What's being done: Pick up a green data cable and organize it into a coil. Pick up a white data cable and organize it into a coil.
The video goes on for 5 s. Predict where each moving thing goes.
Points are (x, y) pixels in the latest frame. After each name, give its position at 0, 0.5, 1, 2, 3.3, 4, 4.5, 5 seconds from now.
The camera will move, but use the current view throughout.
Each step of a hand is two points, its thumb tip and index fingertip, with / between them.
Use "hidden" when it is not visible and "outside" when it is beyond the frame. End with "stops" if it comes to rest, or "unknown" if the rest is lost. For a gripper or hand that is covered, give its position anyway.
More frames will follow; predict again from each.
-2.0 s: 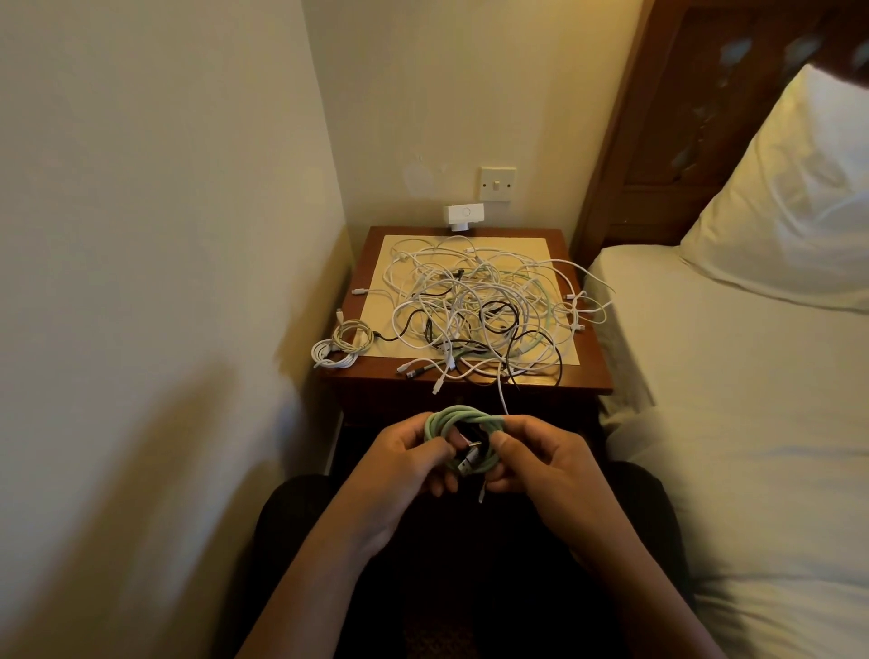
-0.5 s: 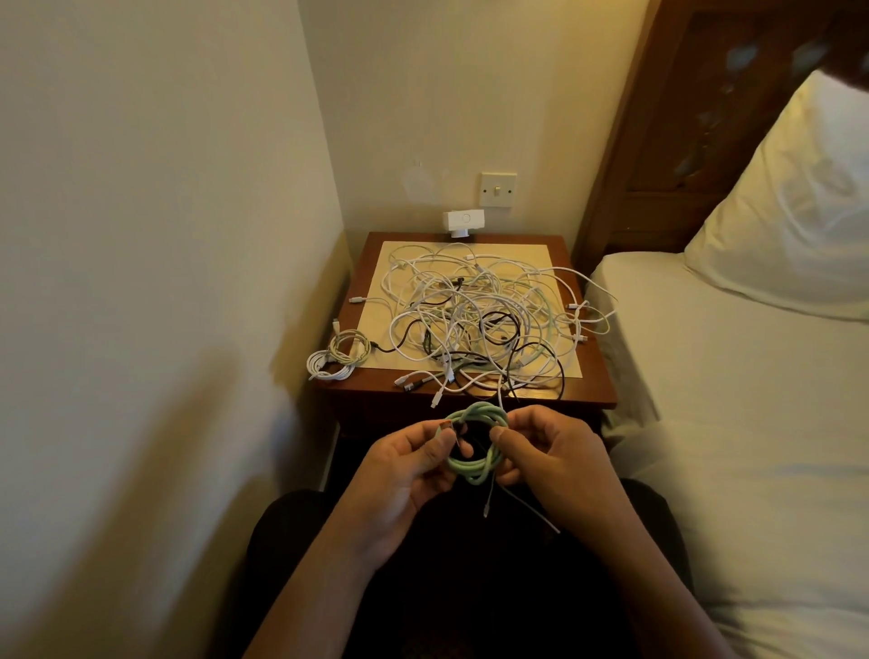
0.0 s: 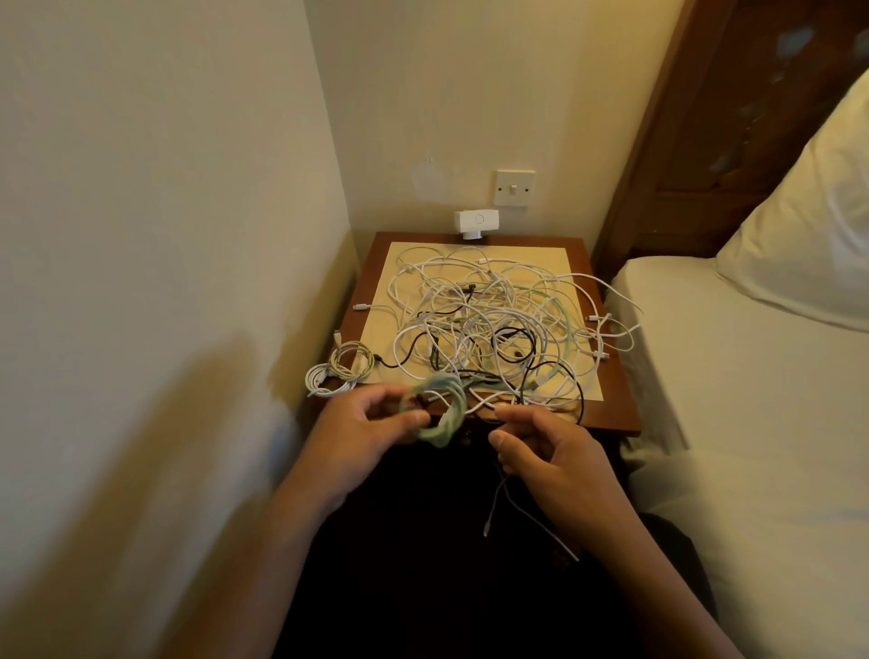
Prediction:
green data cable: (436, 409) (371, 319) (371, 335) stops
white data cable: hidden hidden (479, 310) (643, 20) (514, 228) (617, 463) (580, 318) (569, 378)
left hand: (425, 419)/(423, 396) (364, 322)/(362, 319) (364, 293)/(362, 285) (541, 38)/outside (321, 42)/(346, 53) (621, 227)/(598, 233) (355, 248)/(361, 265) (457, 316)/(432, 345)
right hand: (496, 434)/(492, 411) (546, 350)/(539, 335) (468, 315)/(471, 300) outside (732, 286)/(714, 294) (604, 273)/(563, 268) (661, 334)/(665, 372) (615, 353)/(596, 353)

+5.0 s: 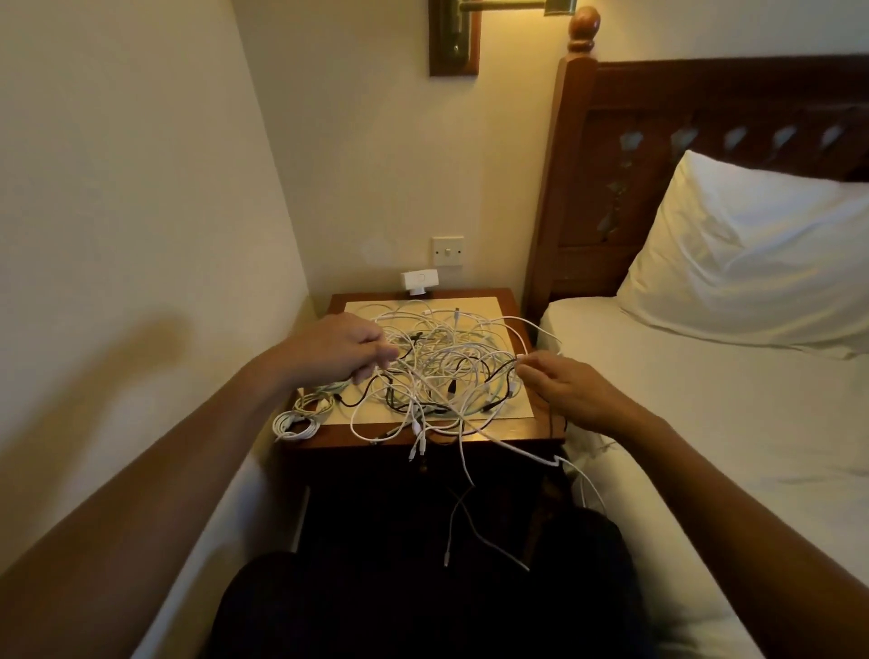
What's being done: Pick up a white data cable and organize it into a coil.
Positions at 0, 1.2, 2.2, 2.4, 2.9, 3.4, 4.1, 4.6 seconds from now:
white data cable: (486, 387) (420, 331) (434, 341) (387, 316) (369, 370) (378, 373) (414, 384) (389, 388)
left hand: (396, 347)/(379, 370) (410, 335)/(437, 343) (388, 352)/(386, 388) (274, 280)/(279, 305) (219, 312)/(241, 313) (207, 350)/(228, 350) (393, 341)/(397, 368) (388, 361)/(406, 372)
right hand: (518, 366)/(509, 369) (430, 300)/(430, 309) (470, 327)/(462, 336) (508, 353)/(496, 366) (548, 434)/(532, 440) (568, 403)/(555, 402) (431, 385)/(414, 385) (385, 415)/(386, 424)

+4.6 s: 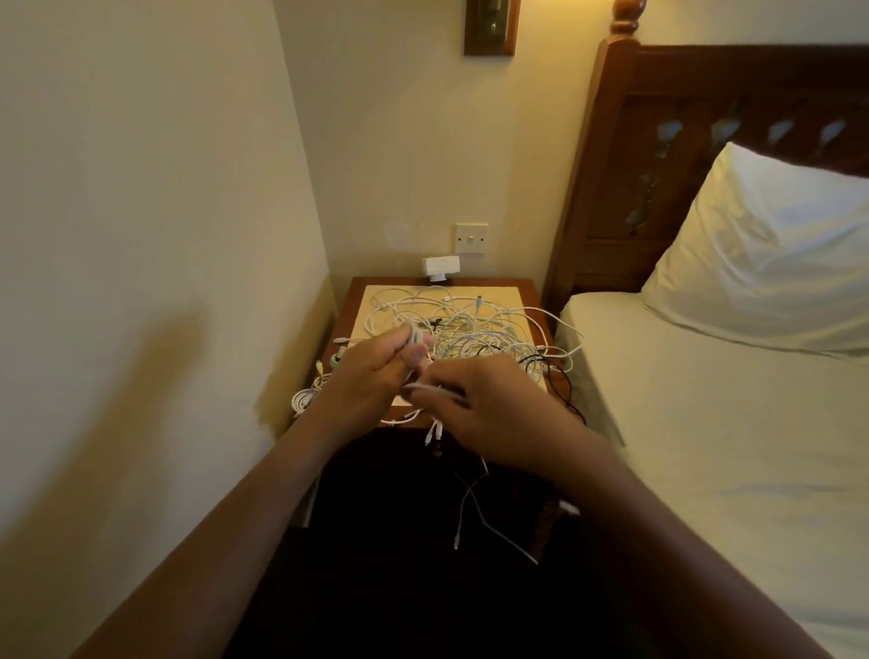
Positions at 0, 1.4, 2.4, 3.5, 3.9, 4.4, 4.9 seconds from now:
white data cable: (417, 367) (421, 412) (439, 456) (442, 433) (449, 438) (434, 460) (432, 488)
left hand: (417, 341)/(433, 353) (406, 367)/(409, 403) (430, 421)/(447, 448) (405, 426)/(432, 441) (413, 428)/(433, 430) (407, 426)/(438, 436) (416, 429)/(438, 455)
right hand: (413, 393)/(413, 402) (461, 423)/(448, 420) (435, 457)/(430, 464) (458, 452)/(454, 441) (472, 453)/(447, 451) (452, 453)/(444, 448) (447, 467)/(440, 455)

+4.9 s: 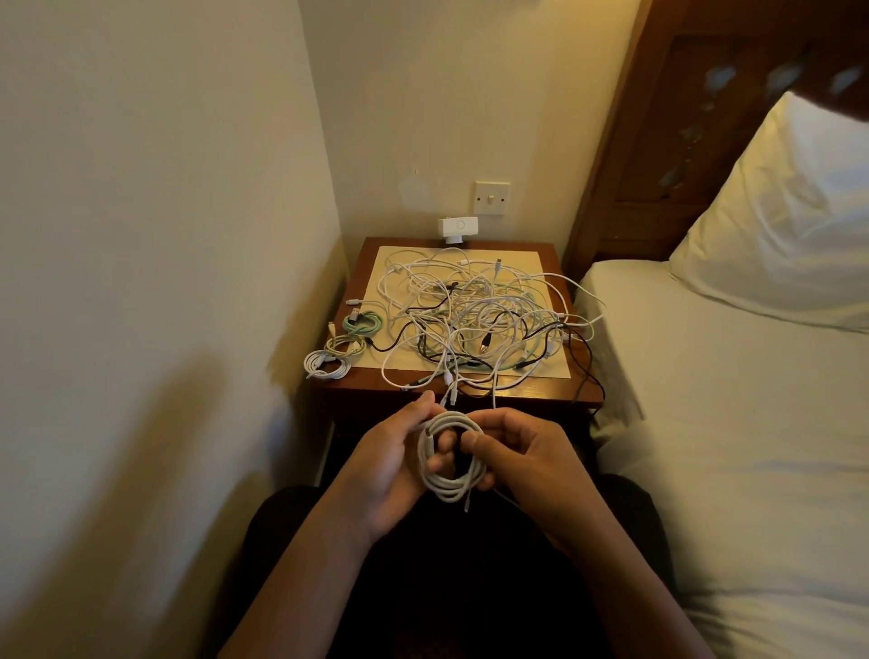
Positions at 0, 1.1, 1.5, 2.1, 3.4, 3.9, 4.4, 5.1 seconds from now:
white data cable: (451, 455) (458, 433) (440, 422) (459, 424) (348, 344) (354, 352) stops
white data cable: hidden hidden hidden hidden hidden hidden (454, 296) (522, 108)
left hand: (436, 394)/(458, 422) (440, 399)/(451, 391) (394, 379)/(400, 372) (436, 418)/(439, 394) (337, 342)/(330, 335) (349, 353)/(334, 340) (354, 319)/(357, 306) (428, 202)/(422, 184)
right hand: (467, 434)/(459, 421) (476, 426)/(460, 426) (459, 435)/(456, 430) (476, 427)/(476, 400) (478, 412)/(470, 389) (478, 379)/(468, 366) (436, 305)/(440, 312) outside

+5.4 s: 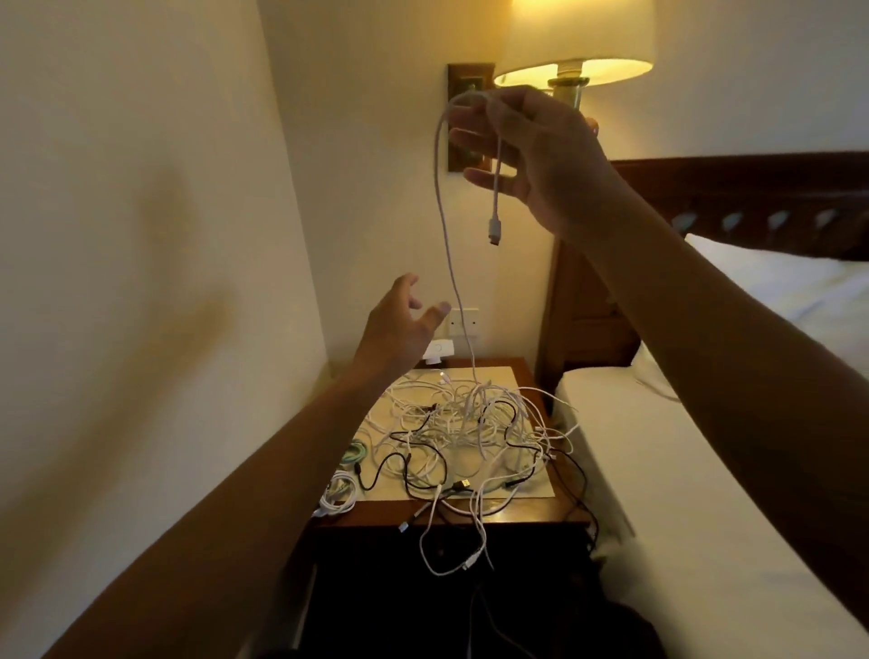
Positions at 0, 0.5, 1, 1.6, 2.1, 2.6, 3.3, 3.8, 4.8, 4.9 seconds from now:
white data cable: (449, 258) (435, 198) (444, 243) (479, 311) (484, 291) (481, 294) (509, 316) (544, 328) (528, 451) (520, 436)
left hand: (446, 298)/(419, 274) (402, 227)/(407, 231) (440, 244)/(443, 247) (418, 405)/(419, 410) (450, 238)/(452, 238) (451, 316)/(455, 315) (433, 261)/(435, 267) (472, 272)/(476, 282) (374, 384)/(362, 419) (424, 383)/(411, 419)
right hand: (493, 114)/(472, 116) (544, 268)/(536, 274) (475, 349)/(469, 312) (543, 270)/(519, 289) (537, 383)/(532, 371) (510, 294)/(490, 308) (561, 389)/(558, 401) (516, 330)/(514, 311) (611, 435)/(614, 449) (554, 429)/(550, 420)

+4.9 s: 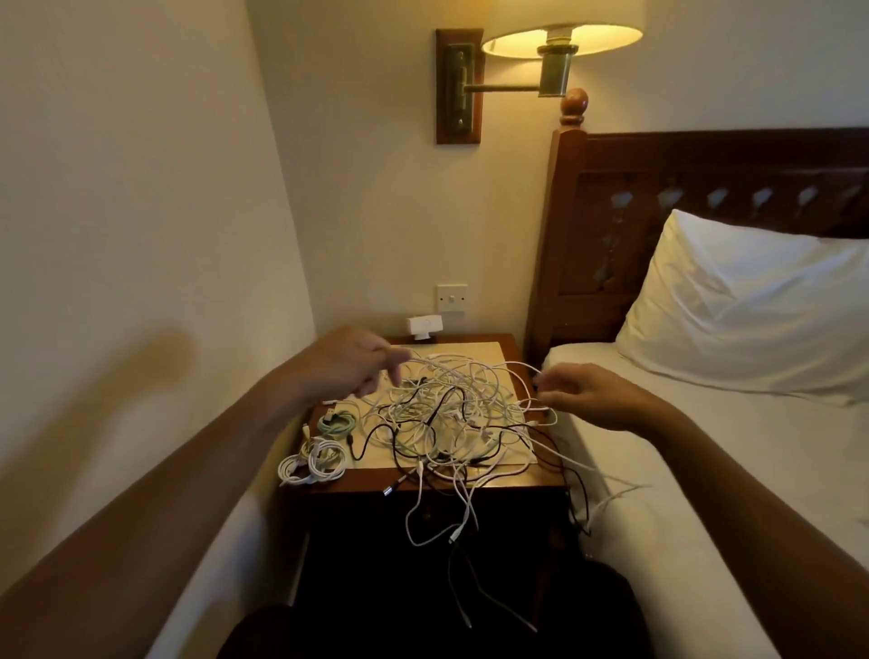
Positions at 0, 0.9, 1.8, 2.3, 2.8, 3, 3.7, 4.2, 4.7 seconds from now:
white data cable: (502, 401) (410, 361) (412, 324) (377, 333) (373, 350) (390, 360) (369, 401) (391, 379) (373, 416)
left hand: (408, 348)/(396, 383) (411, 348)/(433, 366) (361, 326)/(359, 373) (213, 262)/(237, 268) (272, 273)/(298, 289) (328, 282)/(338, 313) (381, 350)/(400, 350) (368, 350)/(395, 374) (379, 396)/(375, 413)
right hand: (536, 395)/(533, 387) (415, 341)/(419, 347) (455, 308)/(451, 326) (521, 402)/(510, 414) (581, 482)/(577, 484) (525, 469)/(513, 448) (378, 454)/(378, 481) (426, 386)/(415, 396) (392, 434)/(392, 446)

